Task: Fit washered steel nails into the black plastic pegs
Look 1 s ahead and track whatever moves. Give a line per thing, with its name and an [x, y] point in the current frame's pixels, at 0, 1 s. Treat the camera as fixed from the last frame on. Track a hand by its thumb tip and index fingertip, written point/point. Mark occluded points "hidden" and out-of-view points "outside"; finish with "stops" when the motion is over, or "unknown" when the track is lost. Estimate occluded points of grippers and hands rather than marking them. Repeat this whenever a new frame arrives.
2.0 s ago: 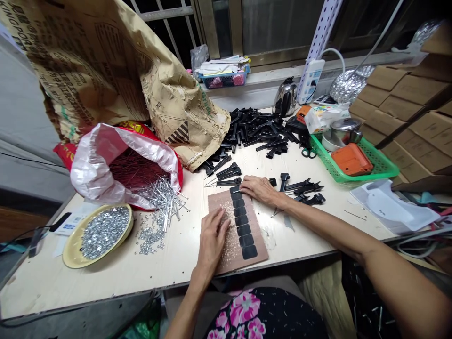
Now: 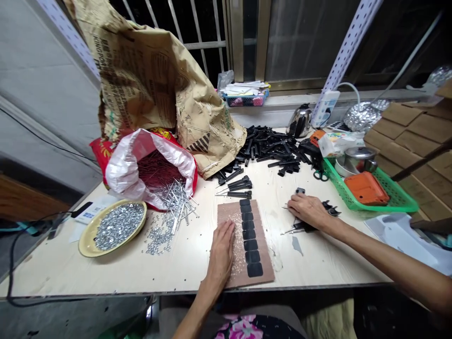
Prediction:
left hand: [232, 235]/[237, 224] [166, 257]/[167, 256]
right hand: [290, 206]/[293, 209] [228, 195]/[229, 196]

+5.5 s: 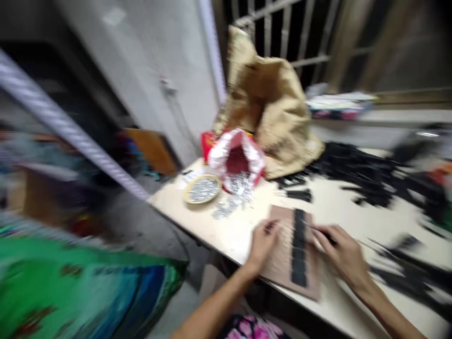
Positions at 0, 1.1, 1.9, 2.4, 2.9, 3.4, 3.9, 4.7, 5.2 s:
black plastic peg with nail: [328, 237] hidden [346, 252] hidden hidden hidden hidden hidden hidden
black plastic peg with nail: [299, 197] [299, 197] [299, 197] [299, 197] [304, 193] [315, 206] [288, 231] [311, 246] [311, 252]
left hand: [286, 229]/[286, 224] [286, 237]/[291, 230] [286, 238]/[292, 233] [285, 239]/[294, 233] [229, 214]/[230, 213] [232, 216]/[232, 218] [262, 216]/[261, 216] [279, 225]/[277, 224] [279, 230]/[278, 231]

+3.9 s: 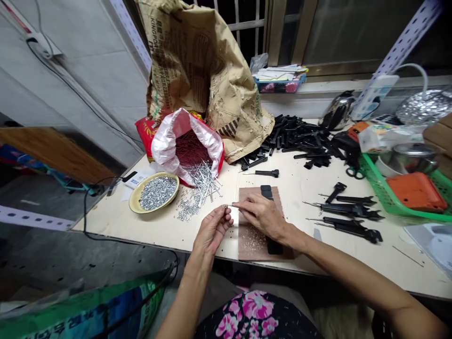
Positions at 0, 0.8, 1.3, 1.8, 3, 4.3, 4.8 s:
black plastic peg with nail: [256, 213] [277, 219] [277, 224] [279, 225] [295, 208] hidden hidden
left hand: [227, 208]/[226, 208] [245, 212]/[244, 212] [246, 218]/[246, 217] [251, 220]/[249, 221] [257, 223]/[258, 207] [254, 224]/[256, 208] [194, 222]/[195, 220]
right hand: [242, 211]/[232, 207] [258, 216]/[255, 215] [258, 221]/[256, 220] [261, 223]/[259, 221] [282, 211]/[281, 216] [279, 180]/[279, 181] [255, 172]/[255, 173]

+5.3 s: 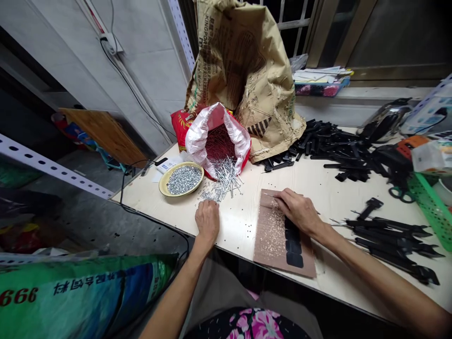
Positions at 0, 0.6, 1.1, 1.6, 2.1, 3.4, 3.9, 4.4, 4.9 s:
black plastic peg with nail: [295, 208] [273, 222] [281, 226] [285, 229] [299, 223] [330, 199] [329, 225] [343, 208] [339, 232]
left hand: [216, 206]/[216, 206] [243, 208]/[240, 207] [250, 211]/[247, 208] [258, 210]/[256, 209] [272, 211]/[271, 209] [282, 218]/[278, 201] [283, 217]/[280, 202] stops
right hand: [278, 200]/[275, 198] [255, 218]/[248, 212] [262, 221]/[256, 216] [268, 219]/[265, 217] [284, 216]/[281, 216] [303, 195]/[302, 197] [308, 217]/[305, 221] [315, 216]/[314, 223] [315, 229]/[314, 231]

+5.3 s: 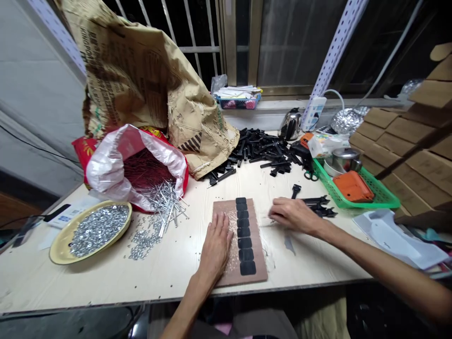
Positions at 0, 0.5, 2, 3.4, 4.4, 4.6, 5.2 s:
black plastic peg with nail: [291, 217] [346, 229] stops
black plastic peg with nail: [225, 175] [227, 178] [248, 248] [252, 253] [251, 253] [250, 252] [259, 249]
left hand: [230, 232]/[228, 217] [224, 242]/[223, 225] [161, 252]/[163, 246] [147, 254]/[125, 252] [155, 251]/[156, 250] [153, 249]/[152, 249] [178, 242]/[178, 247]
right hand: [273, 217]/[274, 220] [219, 184]/[218, 182] [231, 248]/[225, 242] [237, 262]/[234, 255] [236, 260]/[233, 255] [236, 258]/[233, 255] [239, 251]/[232, 244]

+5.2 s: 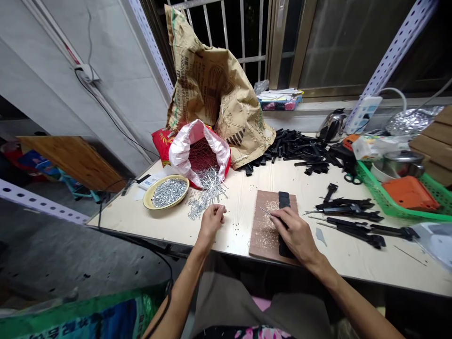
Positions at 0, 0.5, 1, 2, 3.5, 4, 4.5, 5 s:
black plastic peg with nail: [290, 227] [282, 216] [294, 217] [303, 226] [301, 224] [301, 219] [299, 221] [298, 224]
left hand: [224, 206]/[223, 211] [254, 203]/[251, 203] [270, 201]/[265, 202] [277, 208]/[276, 211] [276, 207]/[272, 210] [277, 205]/[273, 208] [277, 203]/[273, 204] [278, 203]/[274, 203]
right hand: [276, 218]/[269, 214] [269, 212]/[263, 209] [278, 211]/[274, 207] [284, 218]/[282, 215] [282, 213]/[281, 216] [283, 210]/[282, 214] [282, 210]/[281, 211] [282, 210]/[280, 209]

